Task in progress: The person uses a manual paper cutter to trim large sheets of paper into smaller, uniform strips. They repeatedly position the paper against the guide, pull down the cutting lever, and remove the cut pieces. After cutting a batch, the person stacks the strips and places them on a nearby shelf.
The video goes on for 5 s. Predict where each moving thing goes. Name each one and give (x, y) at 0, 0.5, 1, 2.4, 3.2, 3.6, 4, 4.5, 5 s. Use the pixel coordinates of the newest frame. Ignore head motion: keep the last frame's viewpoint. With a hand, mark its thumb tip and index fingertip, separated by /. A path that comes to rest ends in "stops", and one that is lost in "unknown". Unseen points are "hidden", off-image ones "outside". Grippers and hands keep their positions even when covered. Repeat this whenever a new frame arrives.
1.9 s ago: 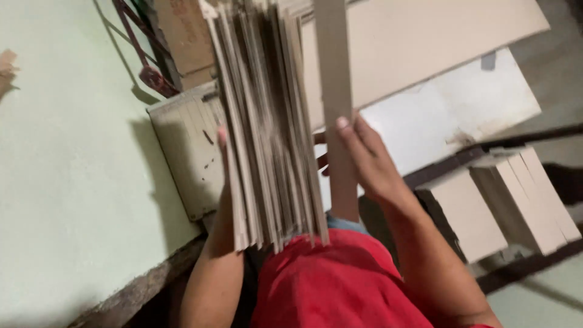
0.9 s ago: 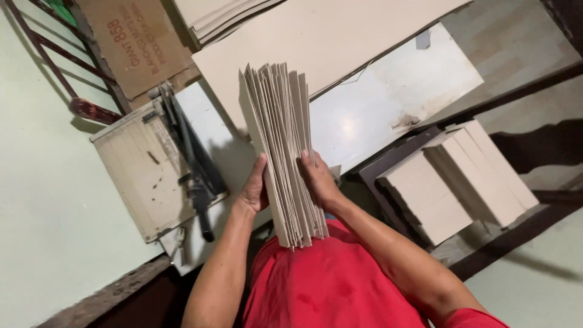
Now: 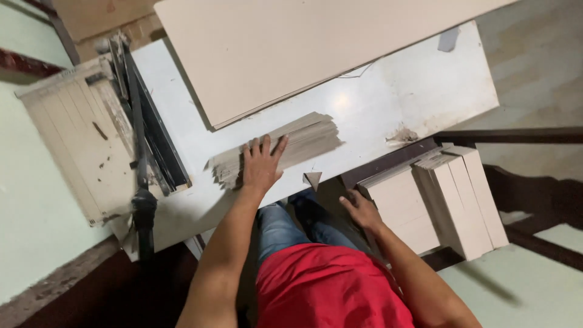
bundle of cardboard strips: (276, 149) (270, 144) (268, 141) (271, 139) (294, 138) (328, 175) (297, 170) (292, 153) (303, 154)
left hand: (282, 171)/(288, 136) (277, 163)/(274, 126) (277, 158)/(265, 125) (280, 157)/(270, 128) (295, 169)/(281, 123) (307, 206)/(303, 129) (297, 204)/(288, 129) (303, 193)/(293, 131) (307, 184)/(305, 128)
right hand: (339, 197)/(347, 191) (316, 173)/(317, 157) (265, 155)/(264, 125) (272, 150)/(274, 122) (328, 166)/(353, 145) (299, 191)/(322, 149) (279, 221)/(324, 135) (250, 183)/(286, 113) (276, 169)/(297, 117)

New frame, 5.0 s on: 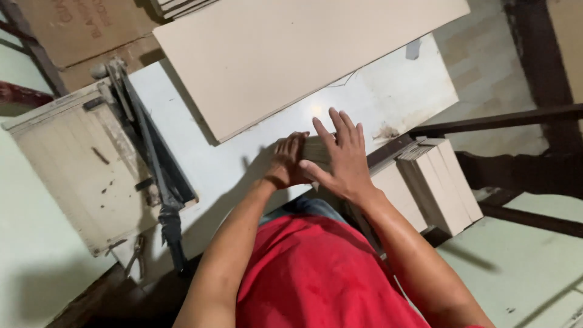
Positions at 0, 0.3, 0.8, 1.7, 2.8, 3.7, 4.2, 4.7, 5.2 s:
bundle of cardboard strips: (316, 155) (312, 160) (272, 157) (284, 153) (285, 153) (315, 166) (321, 168) (330, 163) (292, 158)
left hand: (316, 183)/(310, 133) (305, 184)/(304, 139) (279, 177)/(277, 139) (288, 171)/(280, 139) (285, 169)/(277, 140) (290, 185)/(291, 143) (315, 185)/(309, 143) (311, 187)/(305, 144) (297, 177)/(292, 142)
right hand: (302, 168)/(316, 121) (334, 158)/(342, 124) (304, 170)/(288, 134) (312, 166)/(305, 129) (285, 166)/(288, 134) (351, 197)/(346, 162) (331, 195)/(324, 151) (361, 190)/(363, 139) (335, 179)/(342, 149)

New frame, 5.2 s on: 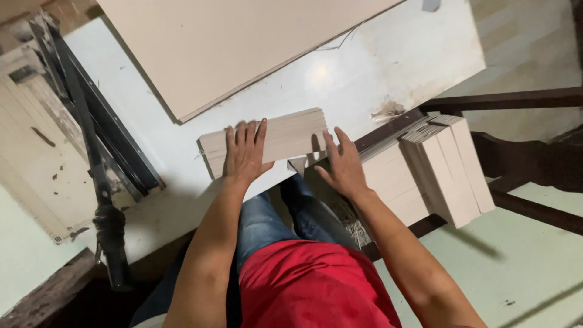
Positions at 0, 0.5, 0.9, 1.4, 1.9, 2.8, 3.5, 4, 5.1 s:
bundle of cardboard strips: (266, 141) (265, 138) (269, 140) (313, 198) (359, 206) (442, 217) (451, 193) (443, 190) (462, 191)
left hand: (272, 163)/(265, 122) (271, 163)/(264, 124) (269, 160)/(265, 121) (287, 206)/(321, 184) (348, 206)/(368, 206) (415, 163)/(397, 156) (435, 153)/(412, 143) (441, 154)/(415, 141) (450, 156)/(423, 140)
right hand: (315, 167)/(324, 131) (267, 158)/(270, 127) (316, 171)/(327, 147) (396, 219)/(363, 223) (400, 242)/(374, 232) (451, 260)/(455, 245) (450, 226)/(467, 218) (437, 222)/(450, 219) (486, 221)/(463, 214)

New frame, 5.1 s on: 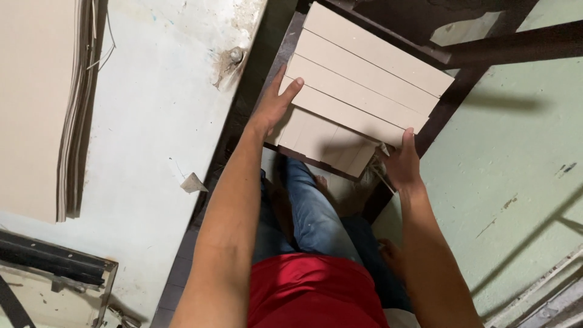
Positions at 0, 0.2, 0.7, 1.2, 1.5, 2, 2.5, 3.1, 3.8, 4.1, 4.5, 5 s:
bundle of cardboard strips: (346, 111) (344, 114) (312, 136) (312, 136) (312, 136) (312, 136) (312, 136) (312, 136) hidden hidden hidden hidden
black paper cutter lever: (11, 305) (11, 305) (11, 305) (11, 305) (11, 305) (4, 313) outside stops
large cardboard sheet: (35, 100) (35, 100) (35, 100) (35, 100) (35, 100) (35, 100) outside outside outside (39, 93) (47, 124) outside
left hand: (303, 77)/(283, 68) (300, 79)/(279, 69) (225, 244)/(218, 225) (163, 310)/(164, 300) outside/(112, 326) outside (46, 219)/(55, 211) (28, 225)/(50, 216) outside outside (56, 311)/(16, 314) (70, 301)/(28, 304)
right hand: (412, 123)/(400, 118) (413, 121)/(406, 125) (360, 206)/(357, 210) (230, 242)/(239, 226) (179, 261)/(192, 235) (130, 251)/(115, 223) (136, 266)/(125, 229) (97, 291)/(102, 243) (15, 182)/(32, 189) (103, 207)/(118, 209) (114, 223)/(132, 219) (74, 251)/(90, 254)

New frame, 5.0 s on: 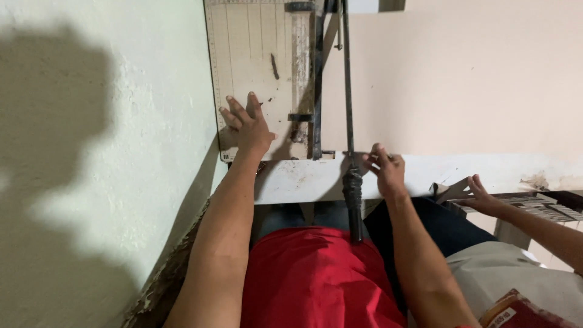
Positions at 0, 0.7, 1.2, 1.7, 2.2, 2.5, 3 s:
black paper cutter lever: (349, 118) (349, 118) (349, 118) (353, 114) (339, 103) (347, 109) (352, 113)
large cardboard sheet: (460, 82) (463, 78) (477, 75) (479, 75) (480, 73) (500, 72) (500, 72)
narrow cardboard offcut strip: hidden hidden hidden hidden hidden (332, 76) (328, 99)
left hand: (273, 135)/(250, 96) (294, 120)/(280, 85) (322, 137)/(325, 87) (320, 136)/(325, 87) (319, 135)/(326, 88) (320, 136)/(328, 89) (321, 125)/(323, 126)
right hand: (378, 143)/(372, 153) (378, 139)/(370, 144) (379, 136)/(370, 146) (331, 183)/(360, 155) (331, 182)/(344, 162) (331, 188)/(352, 164) (354, 181)/(355, 164)

